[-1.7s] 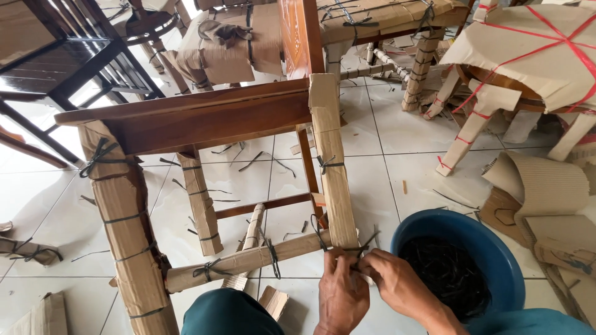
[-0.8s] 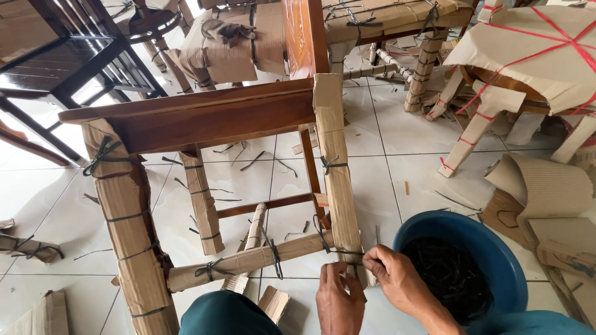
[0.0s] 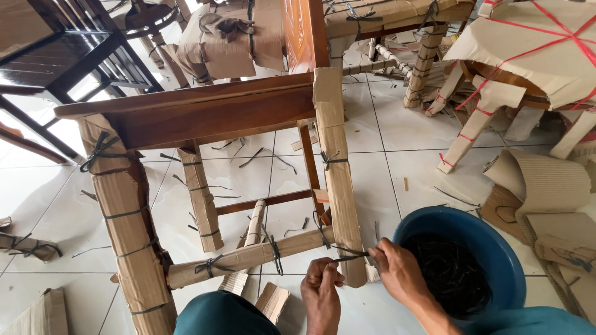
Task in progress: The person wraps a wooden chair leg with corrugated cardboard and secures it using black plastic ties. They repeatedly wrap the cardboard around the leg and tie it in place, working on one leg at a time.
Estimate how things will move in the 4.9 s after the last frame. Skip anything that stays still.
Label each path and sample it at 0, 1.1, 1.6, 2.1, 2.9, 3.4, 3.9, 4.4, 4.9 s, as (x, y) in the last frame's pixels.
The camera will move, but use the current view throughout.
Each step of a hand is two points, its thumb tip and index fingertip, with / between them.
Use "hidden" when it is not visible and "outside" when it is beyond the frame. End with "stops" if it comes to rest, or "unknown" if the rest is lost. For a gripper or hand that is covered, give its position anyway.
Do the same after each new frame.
black plastic tie: (350, 258) (349, 259) (351, 260) (366, 261) (374, 260) (378, 260) (385, 258) (372, 263) (368, 263)
left hand: (331, 266)/(338, 268) (332, 252)/(336, 266) (337, 256)/(344, 274) (359, 254)/(355, 276) (382, 238)/(383, 247) (365, 258)/(369, 254) (366, 265)/(366, 273) (366, 261)/(360, 270) (356, 264)/(361, 265)
right hand: (372, 250)/(386, 262) (361, 252)/(371, 267) (369, 253)/(359, 261) (373, 248)/(379, 265) (372, 255)/(367, 262) (383, 255)/(386, 280) (383, 256)/(387, 274) (379, 259)/(376, 273) (376, 270)/(376, 270)

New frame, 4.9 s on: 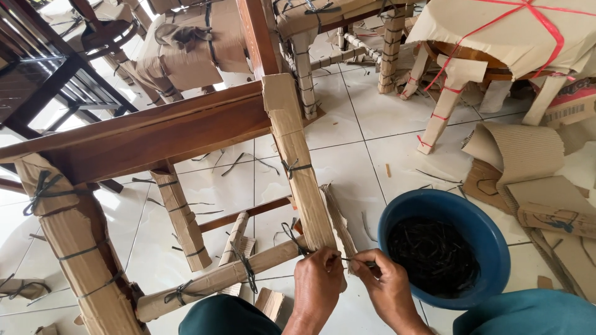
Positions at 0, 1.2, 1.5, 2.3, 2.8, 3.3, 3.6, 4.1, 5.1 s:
black plastic tie: (346, 260) (341, 261) (340, 260) (340, 259) (342, 264) (338, 265) (337, 263) (331, 264) (329, 265)
left hand: (334, 262)/(339, 262) (335, 268)/(335, 255) (334, 268)/(335, 256) (336, 268)/(335, 253) (335, 269)/(331, 265) (331, 271)/(325, 268) (326, 274)/(320, 268) (329, 278)/(327, 277) (323, 276)/(329, 280)
right hand: (353, 266)/(353, 265) (344, 268)/(343, 266) (344, 271)/(341, 266) (343, 254)/(340, 263) (348, 250)/(347, 263) (353, 249)/(349, 258) (355, 247)/(352, 258) (351, 240)/(347, 251) (343, 233)/(341, 247)

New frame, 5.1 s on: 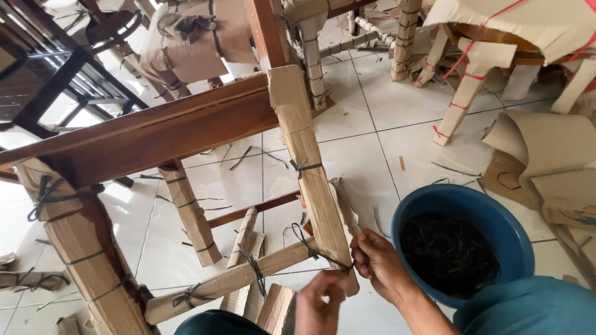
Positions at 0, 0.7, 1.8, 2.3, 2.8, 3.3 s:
left hand: (338, 279)/(344, 284) (328, 257)/(334, 263) (353, 284)/(344, 285) (350, 271)/(349, 276) (344, 277)/(351, 275) (332, 212)/(307, 202)
right hand: (357, 233)/(355, 248) (371, 236)/(363, 244) (373, 250)/(359, 250) (357, 240)/(359, 258) (365, 236)/(358, 242) (326, 254)/(334, 215)

